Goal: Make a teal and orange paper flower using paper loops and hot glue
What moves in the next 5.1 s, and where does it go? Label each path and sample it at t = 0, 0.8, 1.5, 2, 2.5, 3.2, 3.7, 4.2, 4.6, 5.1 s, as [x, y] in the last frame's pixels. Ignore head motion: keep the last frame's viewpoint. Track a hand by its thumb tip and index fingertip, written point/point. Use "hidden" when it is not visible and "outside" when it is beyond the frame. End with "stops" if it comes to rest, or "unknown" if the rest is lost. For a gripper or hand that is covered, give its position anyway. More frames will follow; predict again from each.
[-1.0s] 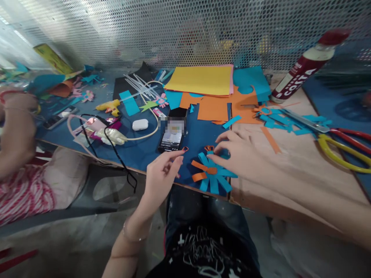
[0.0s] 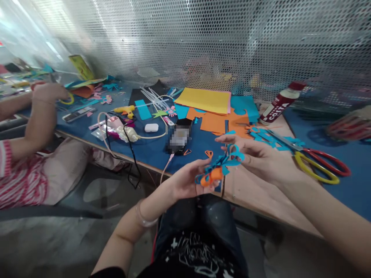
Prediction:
teal and orange paper flower: [219, 166] [221, 153] [224, 154] [228, 156] [216, 170] [209, 172] [208, 172] [207, 171] [208, 172] [208, 176]
left hand: [209, 159]/[218, 170] [218, 151]/[209, 128] [220, 153]/[211, 129] [220, 156]/[213, 131] [205, 171]/[207, 172] [203, 173]/[206, 171] [208, 198]/[206, 175] [207, 192]/[207, 175] [210, 197]/[207, 176] [209, 199]/[205, 178]
right hand: [236, 156]/[234, 158] [226, 172]/[226, 172] [234, 168]/[237, 164] [232, 168]/[236, 163] [230, 183]/[230, 160] [219, 166]/[214, 161] [215, 173]/[210, 164] [217, 169]/[211, 164] [217, 170]/[210, 167] [218, 177]/[214, 178]

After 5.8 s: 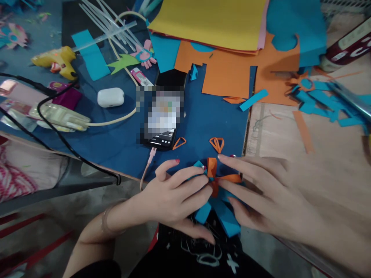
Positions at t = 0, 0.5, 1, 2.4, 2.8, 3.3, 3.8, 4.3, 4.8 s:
teal and orange paper flower: [214, 190] [216, 196] [220, 224] [219, 186] [211, 185] [206, 188] [206, 188] [213, 189] [207, 177]
solid orange paper petal: [234, 100] [234, 100] [234, 100] [234, 100] [233, 107] [229, 122] [223, 154] [232, 158] [226, 165]
left hand: [216, 239]/[207, 192] [198, 194]/[211, 193] [209, 231]/[201, 203] [207, 199]/[220, 191] [200, 199]/[212, 190] [196, 148]/[206, 126] [218, 150]/[213, 147] [218, 177]/[217, 154] [208, 179]/[213, 159]
right hand: [229, 190]/[219, 188] [265, 164]/[257, 157] [275, 164]/[265, 155] [295, 109]/[275, 107] [233, 100]/[229, 104] [229, 117]/[225, 119] [224, 147]/[222, 143] [235, 153]/[235, 148] [221, 159]/[229, 160]

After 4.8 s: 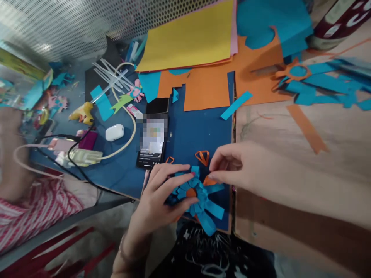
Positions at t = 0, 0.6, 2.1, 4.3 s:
teal and orange paper flower: [194, 195] [194, 196] [172, 220] outside
solid orange paper petal: [210, 181] [207, 181] [203, 181] [195, 266]
yellow hot glue gun: [83, 114] [83, 114] [83, 114] [34, 31]
left hand: [196, 196]/[194, 176] [196, 195]/[195, 180] [167, 210]/[175, 206] [10, 71]/outside

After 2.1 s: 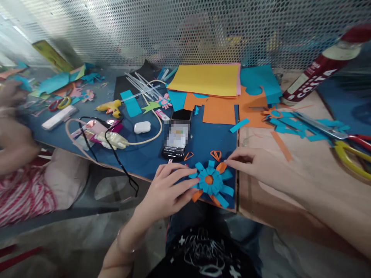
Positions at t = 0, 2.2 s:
teal and orange paper flower: [209, 181] [226, 201]
solid orange paper petal: [221, 167] [239, 184]
yellow hot glue gun: [110, 107] [115, 47]
left hand: [191, 187]/[200, 183] [125, 71]/[83, 42]
right hand: [223, 159]/[225, 166] [209, 130]/[199, 144]

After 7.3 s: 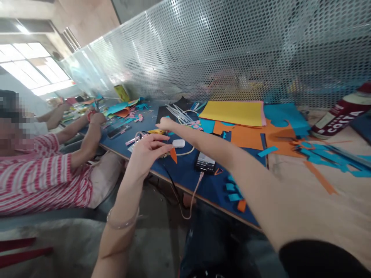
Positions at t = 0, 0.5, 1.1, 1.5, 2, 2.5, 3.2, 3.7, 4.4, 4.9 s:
teal and orange paper flower: [235, 190] [235, 190] [258, 187] [248, 189] [258, 199] [253, 210] [259, 196] [260, 192] [255, 190] [256, 187]
solid orange paper petal: [173, 155] [219, 161] [265, 170] [265, 172] [278, 177] [277, 184] [270, 185] [264, 183] [262, 178] [266, 176]
left hand: [175, 146]/[170, 140] [220, 153]/[212, 143] [254, 179]/[245, 162] [255, 203]/[248, 176] [256, 213]/[258, 187] [244, 215]/[248, 200] [264, 212]/[259, 189] [262, 210]/[262, 178] [255, 206]/[257, 171] [257, 186]/[240, 160]
right hand: [151, 125]/[157, 129] [222, 158]/[225, 161] [267, 165]/[267, 172] [269, 168]/[267, 175] [283, 177]/[282, 185] [286, 183]/[286, 195] [275, 182]/[276, 191] [271, 180]/[270, 190] [265, 174]/[262, 179] [267, 171]/[265, 178]

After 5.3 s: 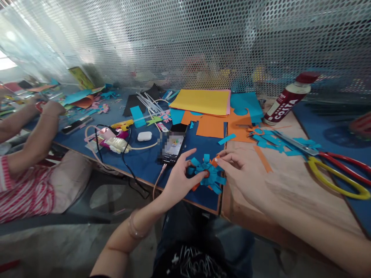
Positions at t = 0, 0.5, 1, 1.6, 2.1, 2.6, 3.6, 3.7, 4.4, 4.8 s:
teal and orange paper flower: [206, 174] [205, 172] [207, 172] [207, 172] [207, 172] [208, 172] [199, 195] [194, 195] [199, 183] [201, 182]
solid orange paper petal: [214, 162] [213, 159] [213, 159] [214, 161] [214, 160] [217, 159] [214, 186] [208, 187] [214, 181] [217, 181]
small orange teardrop paper loop: [209, 163] [209, 163] [209, 163] [209, 163] [209, 163] [209, 163] [209, 163] [209, 163] [208, 162] [205, 152]
left hand: [207, 173]/[196, 150] [206, 172]/[194, 150] [206, 173]/[194, 151] [206, 174]/[194, 151] [207, 173]/[195, 151] [205, 172]/[194, 150] [193, 190]/[187, 163] [188, 190]/[183, 165] [194, 176]/[190, 157] [200, 181]/[192, 154]
right hand: [215, 158]/[219, 167] [215, 159]/[213, 155] [209, 166]/[209, 163] [209, 169]/[209, 166] [208, 167]/[210, 167] [210, 166]/[212, 164] [225, 169]/[220, 161] [225, 167]/[222, 165] [204, 155]/[208, 159] [204, 148]/[208, 150]

